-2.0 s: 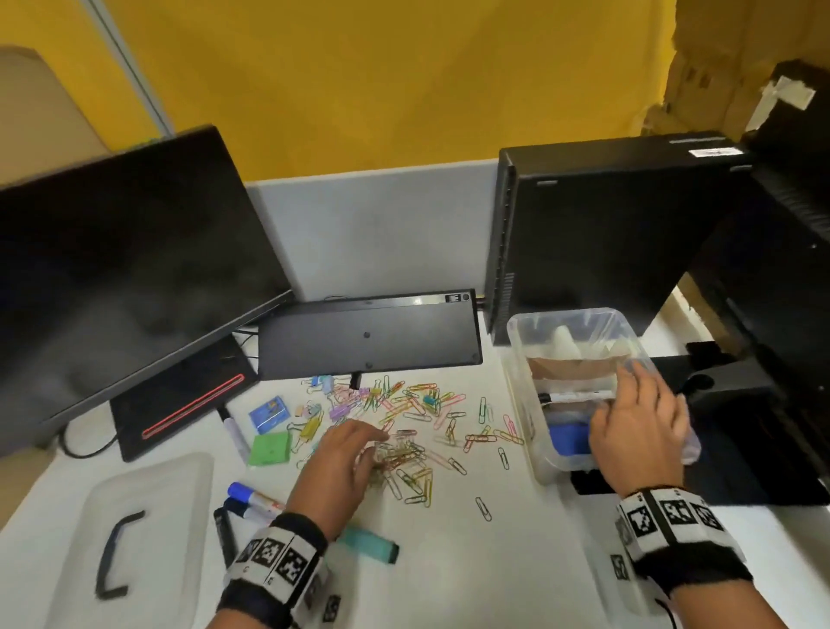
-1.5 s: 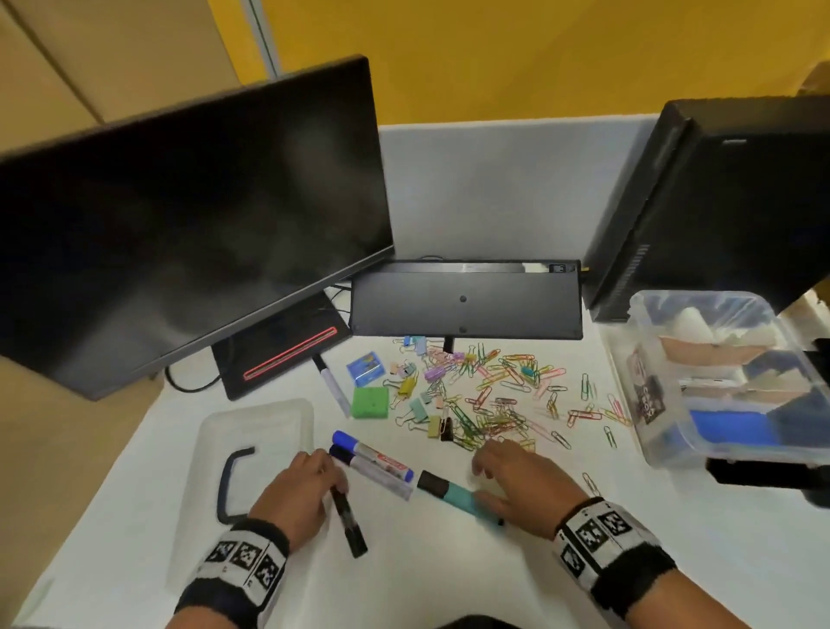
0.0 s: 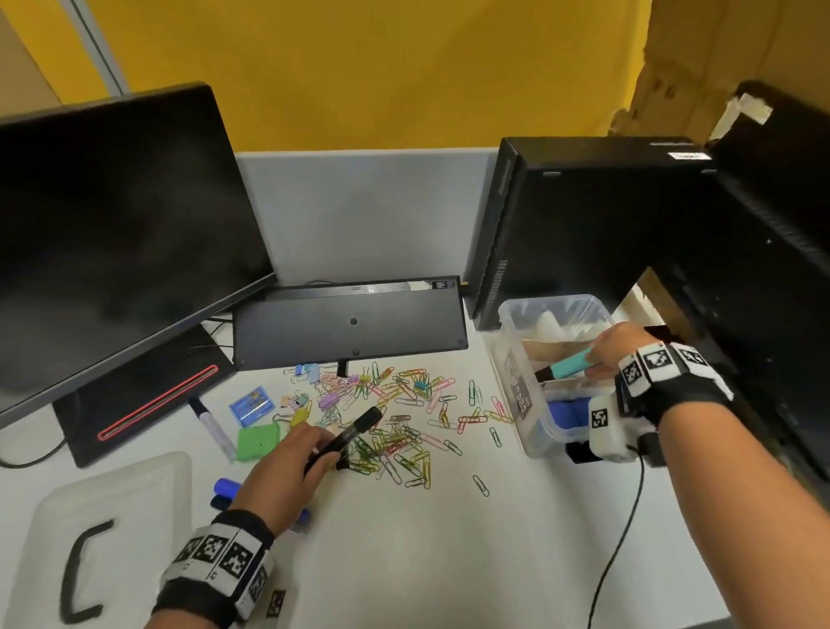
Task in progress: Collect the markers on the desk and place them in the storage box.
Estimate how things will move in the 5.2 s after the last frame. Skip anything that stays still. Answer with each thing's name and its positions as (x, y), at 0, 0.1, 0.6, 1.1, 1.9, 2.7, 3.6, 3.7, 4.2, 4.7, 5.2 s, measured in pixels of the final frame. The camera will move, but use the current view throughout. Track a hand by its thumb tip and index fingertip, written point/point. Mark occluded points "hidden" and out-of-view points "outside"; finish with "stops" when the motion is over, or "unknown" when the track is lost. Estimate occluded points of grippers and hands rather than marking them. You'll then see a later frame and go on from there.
black marker: (346, 436) (350, 437) (369, 436) (566, 358) (538, 372) hidden hidden hidden hidden hidden hidden
white marker with blue cap: (233, 490) (233, 490) (233, 490) (233, 490) (233, 490) (275, 509) (260, 509) (261, 513) (311, 445) (493, 367) (564, 361)
pale grey marker with black cap: (222, 503) (222, 503) (222, 503) (222, 503) (222, 503) (262, 524) (221, 424) (224, 424) (207, 415) (344, 393) (408, 391)
pale grey marker with black cap: (214, 429) (214, 429) (214, 429) (214, 429) (214, 429) (214, 429) (214, 429) (214, 429) (219, 423) (346, 403) (401, 403)
left hand: (339, 450)/(341, 443) (341, 454)/(343, 447) (362, 454)/(364, 446) (520, 375)/(538, 340) (431, 431)/(447, 410) (226, 559)/(240, 525) (200, 422)/(218, 412) (202, 421)/(219, 414) (188, 442)/(189, 424) (328, 416)/(327, 406) (388, 411)/(388, 405)
right hand: (592, 359)/(594, 349) (587, 356)/(595, 354) (616, 357)/(610, 355) (615, 393)/(638, 367) (617, 402)/(635, 367) (295, 498)/(291, 482) (285, 515)/(284, 502) (285, 512)/(286, 500) (323, 452)/(322, 442) (520, 365)/(510, 352) (588, 344)/(578, 345)

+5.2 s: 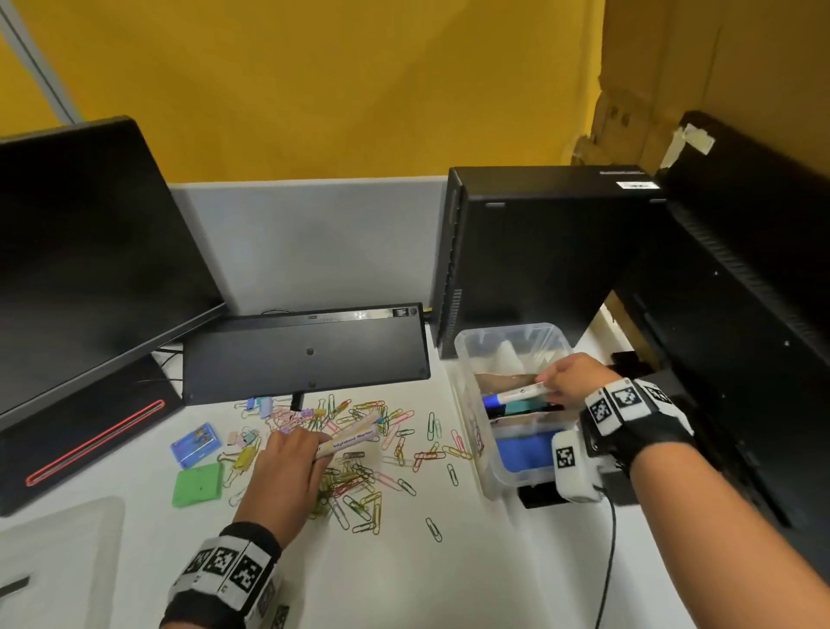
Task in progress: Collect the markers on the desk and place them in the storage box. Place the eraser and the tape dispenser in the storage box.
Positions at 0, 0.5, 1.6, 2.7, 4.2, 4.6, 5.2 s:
pale grey marker with black cap: (348, 432) (347, 445) (528, 402) hidden hidden hidden hidden
small blue plastic dispenser: (196, 445) (196, 445) (196, 445) (196, 445) (196, 445) (188, 452) (362, 396)
small green plastic block: (198, 484) (198, 484) (198, 484) (198, 484) (146, 534) (97, 532) (201, 492)
left hand: (329, 452)/(331, 445) (339, 463)/(344, 449) (340, 455)/(355, 445) (517, 420)/(522, 404) (165, 547)/(157, 509) (117, 542)/(106, 496) (219, 515)/(209, 473)
right hand: (543, 377)/(535, 377) (541, 377)/(534, 373) (558, 387)/(562, 385) (572, 432)/(593, 400) (246, 484)/(225, 464) (193, 455)/(184, 429) (357, 400)/(356, 365)

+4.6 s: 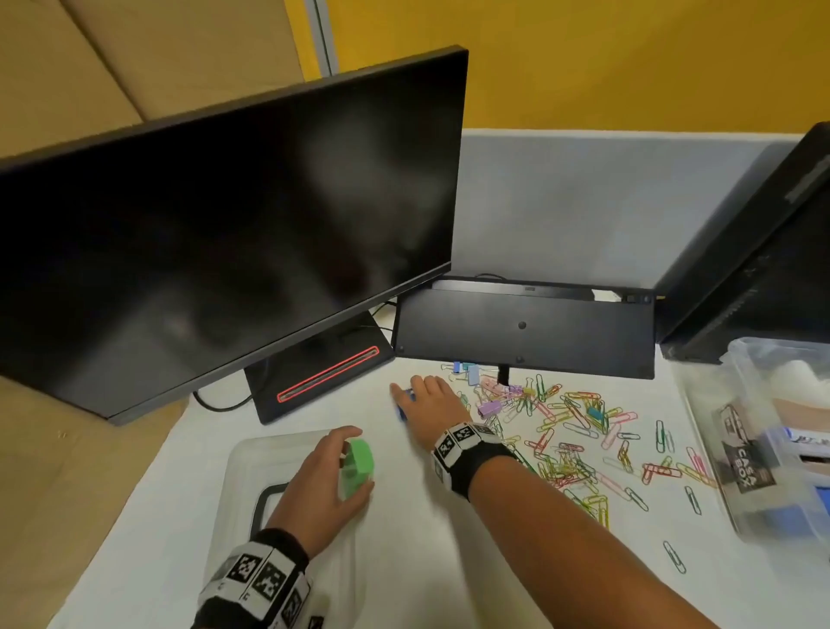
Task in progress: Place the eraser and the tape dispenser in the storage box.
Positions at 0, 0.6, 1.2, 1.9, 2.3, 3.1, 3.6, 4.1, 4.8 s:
small blue plastic dispenser: (405, 403) (657, 401) outside (814, 503) outside stops
small green plastic block: (357, 466) (460, 459) (575, 485) (555, 500) (670, 516) outside outside outside outside
left hand: (374, 481)/(364, 435) (471, 484)/(461, 439) (576, 511)/(567, 463) (563, 530)/(556, 485) (678, 545)/(639, 478) outside outside/(825, 473) (580, 485)/(585, 450) (533, 483)/(529, 465)
right hand: (411, 407)/(400, 380) (653, 405)/(647, 363) outside (825, 502)/outside outside outside outside outside (609, 424)/(586, 404)

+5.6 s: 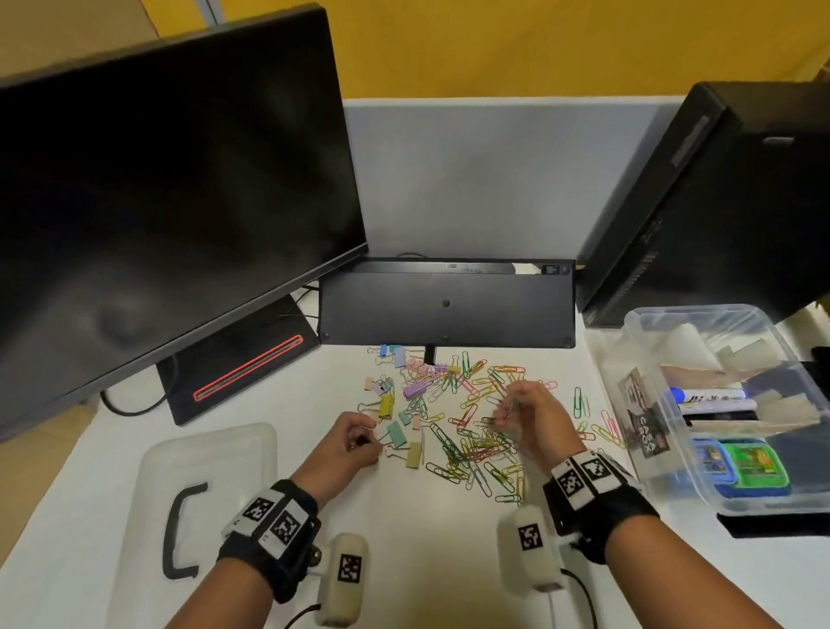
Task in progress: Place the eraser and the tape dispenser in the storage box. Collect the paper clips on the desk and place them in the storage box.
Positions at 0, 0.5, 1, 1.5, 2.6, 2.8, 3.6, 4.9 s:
pale yellow binder clip: (414, 455) (412, 455) (481, 432) hidden hidden hidden hidden hidden
mint green binder clip: (396, 434) (397, 432) (379, 440) (385, 442) hidden hidden hidden hidden
bright yellow binder clip: (385, 406) (385, 406) (385, 406) (385, 406) (385, 406) (385, 406) (385, 406) (343, 434)
left hand: (373, 451)/(375, 431) (408, 433)/(398, 412) (390, 447)/(388, 422) (395, 454)/(390, 428) (726, 343)/(734, 322) (731, 349)/(734, 325) (404, 444)/(416, 425) (350, 437)/(351, 419)
right hand: (516, 395)/(504, 393) (399, 472)/(411, 435) (461, 434)/(478, 423) (712, 336)/(733, 347) (795, 425)/outside (797, 423)/outside (617, 422)/(610, 388) (459, 402)/(448, 386)

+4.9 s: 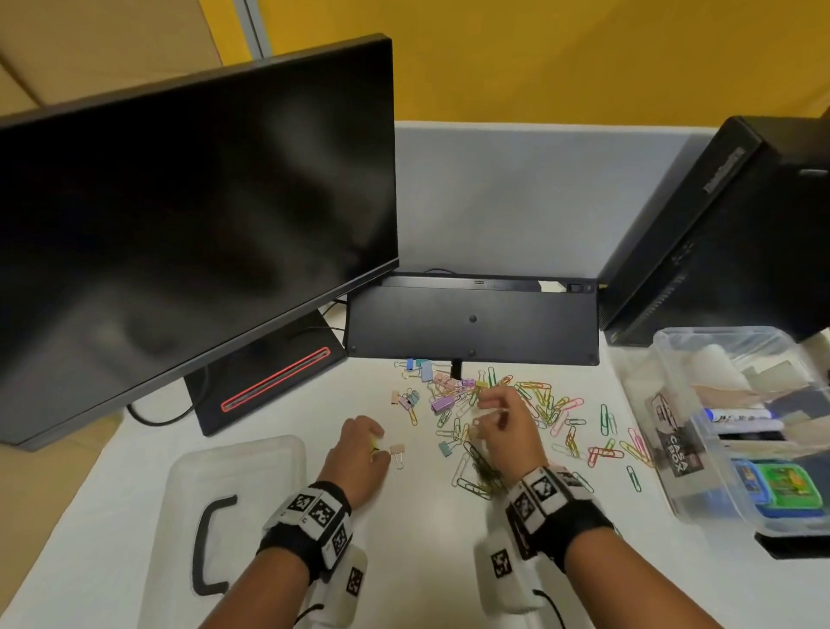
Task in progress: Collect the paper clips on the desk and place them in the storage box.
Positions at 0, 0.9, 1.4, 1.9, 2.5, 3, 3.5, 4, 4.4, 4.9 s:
bright yellow binder clip: (373, 447) (379, 446) (457, 425) (486, 445) hidden hidden hidden hidden hidden hidden
small pink binder clip: (396, 450) (387, 441) (463, 417) hidden hidden hidden hidden hidden hidden hidden
small blue-grey binder clip: (411, 398) (411, 398) (411, 398) (411, 398) (411, 398) (411, 398) (411, 398) (411, 398) (414, 406) (406, 419)
small pink binder clip: (397, 397) (397, 397) (397, 397) (397, 397) (397, 397) (397, 397) (397, 397) (395, 405) (394, 413) (392, 423)
left hand: (380, 451)/(381, 433) (388, 443)/(394, 438) (471, 414)/(475, 412) (501, 438)/(506, 436) (756, 366)/(765, 350) (768, 371)/(771, 352) (490, 454)/(503, 439) (417, 418)/(414, 386) (418, 402)/(421, 390) (412, 426)/(403, 412)
right hand: (491, 417)/(480, 401) (470, 429)/(483, 435) (750, 350)/(772, 360) (809, 359)/(792, 363) outside outside (759, 434)/(772, 395) (505, 396)/(491, 379) (492, 401)/(481, 388) (495, 421)/(506, 420)

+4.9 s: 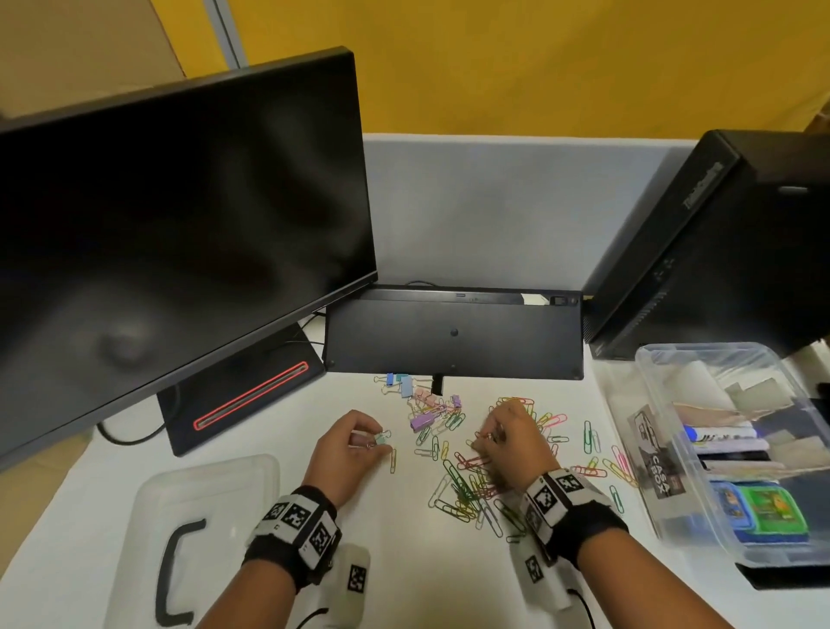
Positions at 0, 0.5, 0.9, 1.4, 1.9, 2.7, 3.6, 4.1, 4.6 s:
purple binder clip: (421, 420) (421, 420) (421, 420) (421, 420) (421, 420) (421, 420) (421, 420) (423, 428) (410, 458)
small pink binder clip: (367, 442) (376, 435) (376, 433) (373, 442) (411, 453) hidden hidden hidden hidden
left hand: (387, 445)/(378, 432) (343, 437)/(362, 436) (381, 435)/(383, 411) (375, 444)/(377, 436) (418, 454)/(424, 451) (716, 419)/(712, 404) (625, 445)/(636, 423) (415, 439)/(436, 406) (402, 457)/(414, 443)
right hand: (475, 439)/(485, 439) (487, 418)/(476, 419) (461, 409)/(453, 394) (527, 417)/(522, 423) (741, 359)/(734, 363) (796, 467)/outside (804, 475)/outside (545, 476)/(528, 436) (452, 408)/(431, 371)

